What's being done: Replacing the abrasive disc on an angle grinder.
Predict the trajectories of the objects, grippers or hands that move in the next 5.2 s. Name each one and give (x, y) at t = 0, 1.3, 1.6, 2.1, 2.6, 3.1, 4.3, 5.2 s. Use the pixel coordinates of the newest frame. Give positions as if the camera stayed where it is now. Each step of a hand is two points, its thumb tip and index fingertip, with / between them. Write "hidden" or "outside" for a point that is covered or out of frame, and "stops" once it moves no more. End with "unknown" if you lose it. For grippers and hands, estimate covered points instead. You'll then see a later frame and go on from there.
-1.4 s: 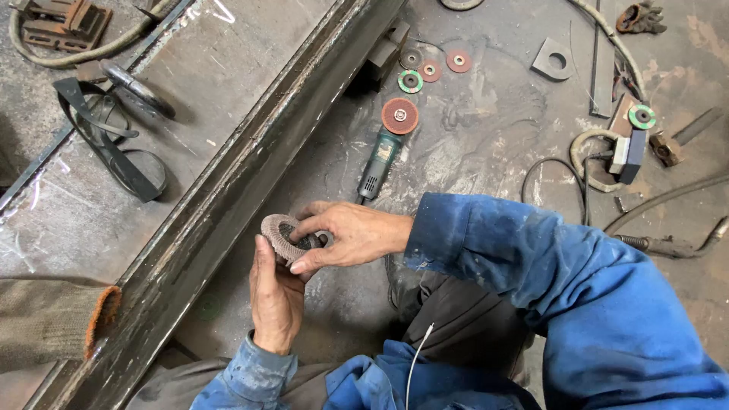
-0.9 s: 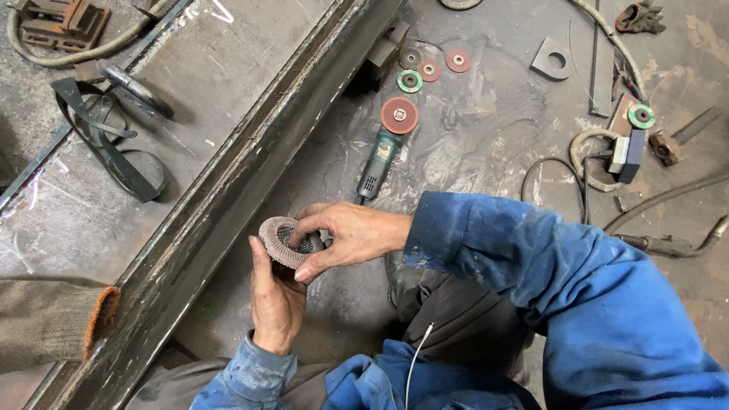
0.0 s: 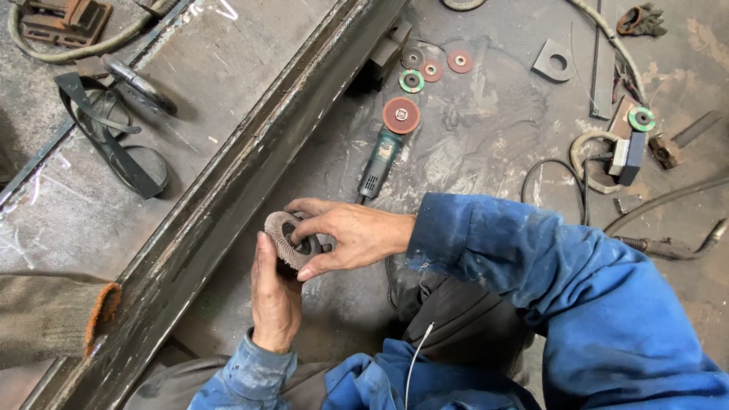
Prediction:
left hand: (257, 238)/(288, 219) (276, 245)/(286, 214) (253, 246)/(282, 220) (266, 239)/(290, 218) (285, 245)/(284, 216) (294, 248)/(292, 220) (272, 240)/(299, 219) (280, 241)/(292, 221)
right hand: (307, 281)/(297, 243) (305, 273)/(302, 240) (316, 276)/(284, 243) (316, 282)/(291, 234) (308, 277)/(301, 231) (315, 285)/(277, 217) (310, 290)/(275, 218) (314, 293)/(268, 215)

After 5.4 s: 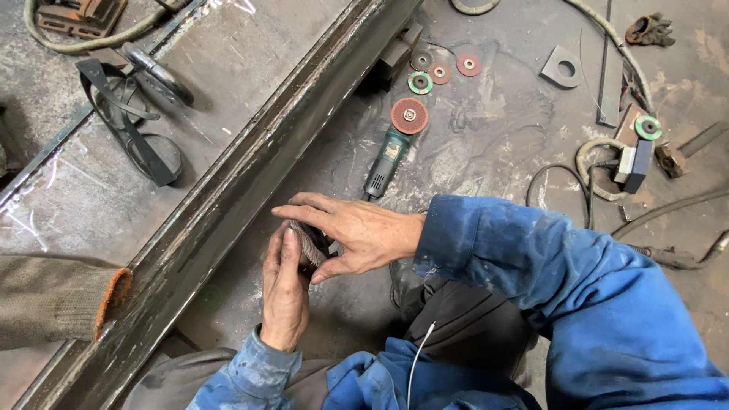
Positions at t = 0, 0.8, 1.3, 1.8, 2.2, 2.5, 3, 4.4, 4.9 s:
green-backed abrasive flap disc: (305, 244) (307, 228) (306, 227) (306, 235) (318, 234) (321, 236) (347, 237) (465, 173) (370, 190)
left hand: (287, 236)/(299, 213) (292, 234)/(307, 233) (292, 235)/(310, 234) (288, 236)/(303, 231) (303, 239)/(317, 236) (314, 237)/(324, 238) (341, 242)/(343, 234) (448, 193)/(462, 156) (352, 208)/(352, 167)
right hand: (319, 287)/(276, 209) (313, 270)/(287, 191) (311, 266)/(289, 191) (313, 279)/(282, 203) (317, 274)/(291, 202) (319, 276)/(308, 213) (349, 277)/(343, 218) (451, 191)/(476, 143) (368, 220)/(366, 158)

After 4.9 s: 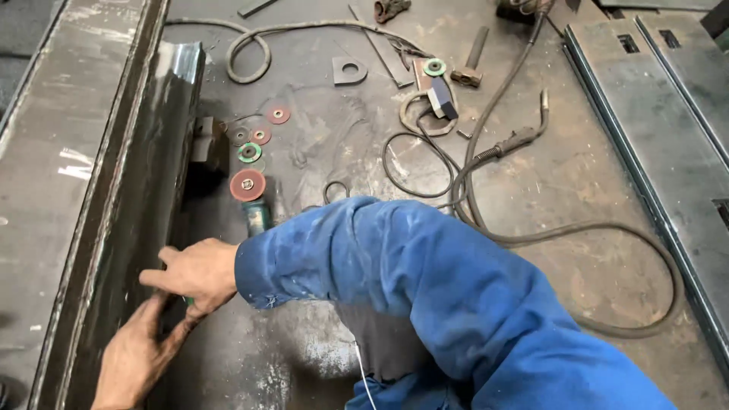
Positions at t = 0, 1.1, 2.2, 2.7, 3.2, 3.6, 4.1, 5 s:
green-backed abrasive flap disc: (187, 297) (176, 297) (170, 288) (169, 283) (169, 282) (168, 281) (162, 271) (151, 276)
left hand: (188, 322)/(163, 289) (184, 315)/(163, 289) (195, 307)/(156, 293) (194, 306)/(160, 281) (192, 308)/(160, 280) (192, 308)/(160, 283) (186, 305)/(155, 273) (188, 297)/(139, 277)
right hand: (190, 328)/(148, 281) (181, 313)/(142, 273) (176, 283)/(141, 260) (163, 281)/(141, 257) (166, 279)/(139, 254) (163, 276)/(136, 251) (154, 262)/(136, 243) (150, 262)/(130, 242)

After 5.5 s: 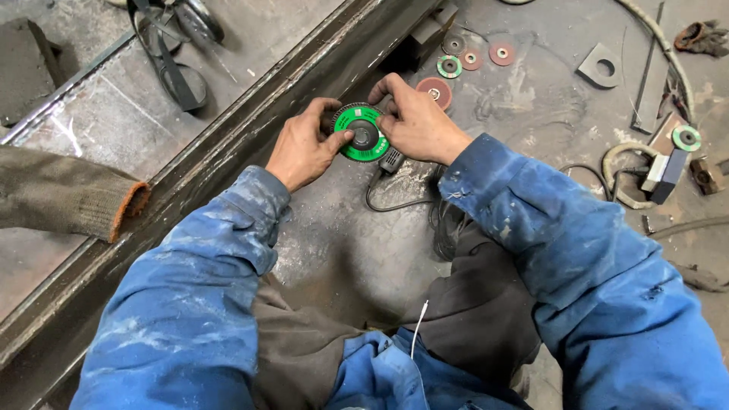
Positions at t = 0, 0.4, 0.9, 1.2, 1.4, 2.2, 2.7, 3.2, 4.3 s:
left hand: (351, 135)/(337, 104) (354, 143)/(340, 132) (354, 153)/(343, 141) (354, 147)/(343, 116) (354, 147)/(343, 113) (353, 151)/(342, 133) (354, 150)/(336, 141) (348, 147)/(337, 133) (351, 151)/(342, 138)
right hand: (380, 122)/(378, 100) (368, 139)/(378, 120) (367, 137)/(373, 128) (368, 128)/(366, 110) (368, 128)/(358, 108) (367, 131)/(363, 115) (368, 135)/(368, 122) (368, 129)/(366, 118) (362, 136)/(362, 125)

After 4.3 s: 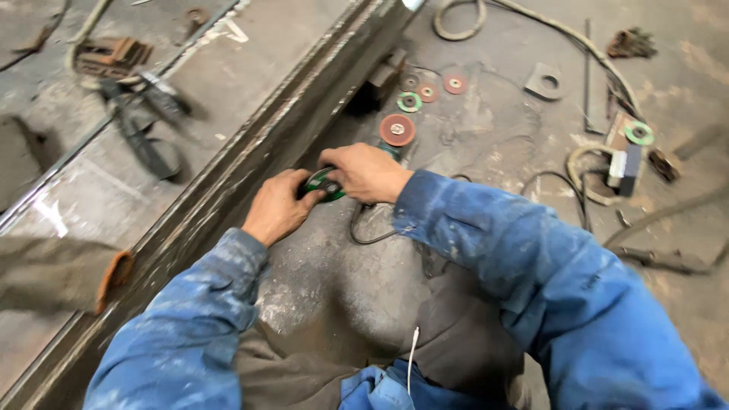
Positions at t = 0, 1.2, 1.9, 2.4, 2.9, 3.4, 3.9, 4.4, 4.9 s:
green-backed abrasive flap disc: (323, 186) (324, 194) (331, 203) (326, 200) (326, 197) (323, 200) (319, 193) (323, 185) (320, 187)
left hand: (320, 192)/(311, 181) (335, 205)/(318, 188) (351, 226)/(319, 192) (347, 215)/(304, 176) (340, 215)/(309, 176) (337, 216)/(313, 185) (310, 177)/(308, 175) (302, 169)/(330, 174) (306, 168)/(323, 160)
right hand: (328, 178)/(326, 168) (331, 202)/(330, 182) (330, 190)/(321, 174) (331, 190)/(319, 177) (333, 187)/(319, 173) (332, 202)/(317, 177) (322, 223)/(300, 156) (320, 217)/(300, 153) (317, 213)/(298, 157)

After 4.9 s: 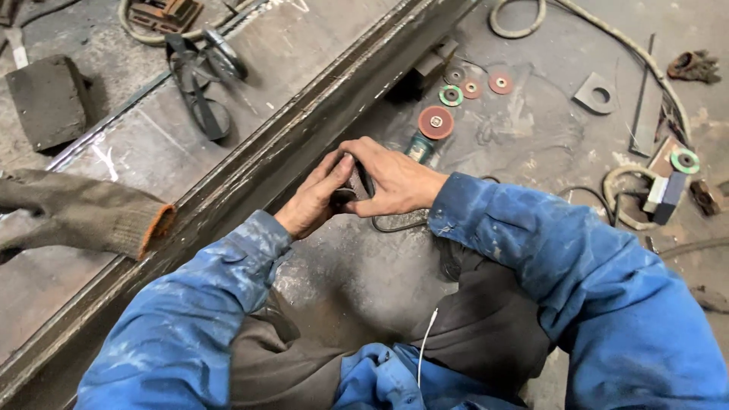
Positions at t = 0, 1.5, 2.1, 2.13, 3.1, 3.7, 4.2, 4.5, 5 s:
green-backed abrasive flap disc: (358, 181) (352, 154) (343, 154) (342, 154) (334, 155) (335, 150) (337, 143) stops
left hand: (348, 161)/(363, 153) (323, 145)/(342, 145) (316, 142)/(329, 141) (318, 142)/(329, 140) (328, 161)/(329, 137) (329, 161)/(331, 134) (341, 166)/(334, 130) (342, 168)/(331, 129) (342, 166)/(329, 123)
right hand: (352, 208)/(341, 149) (368, 155)/(359, 118) (370, 146)/(366, 132) (369, 146)/(366, 133) (359, 172)/(355, 140) (360, 160)/(355, 138) (365, 155)/(353, 127) stops

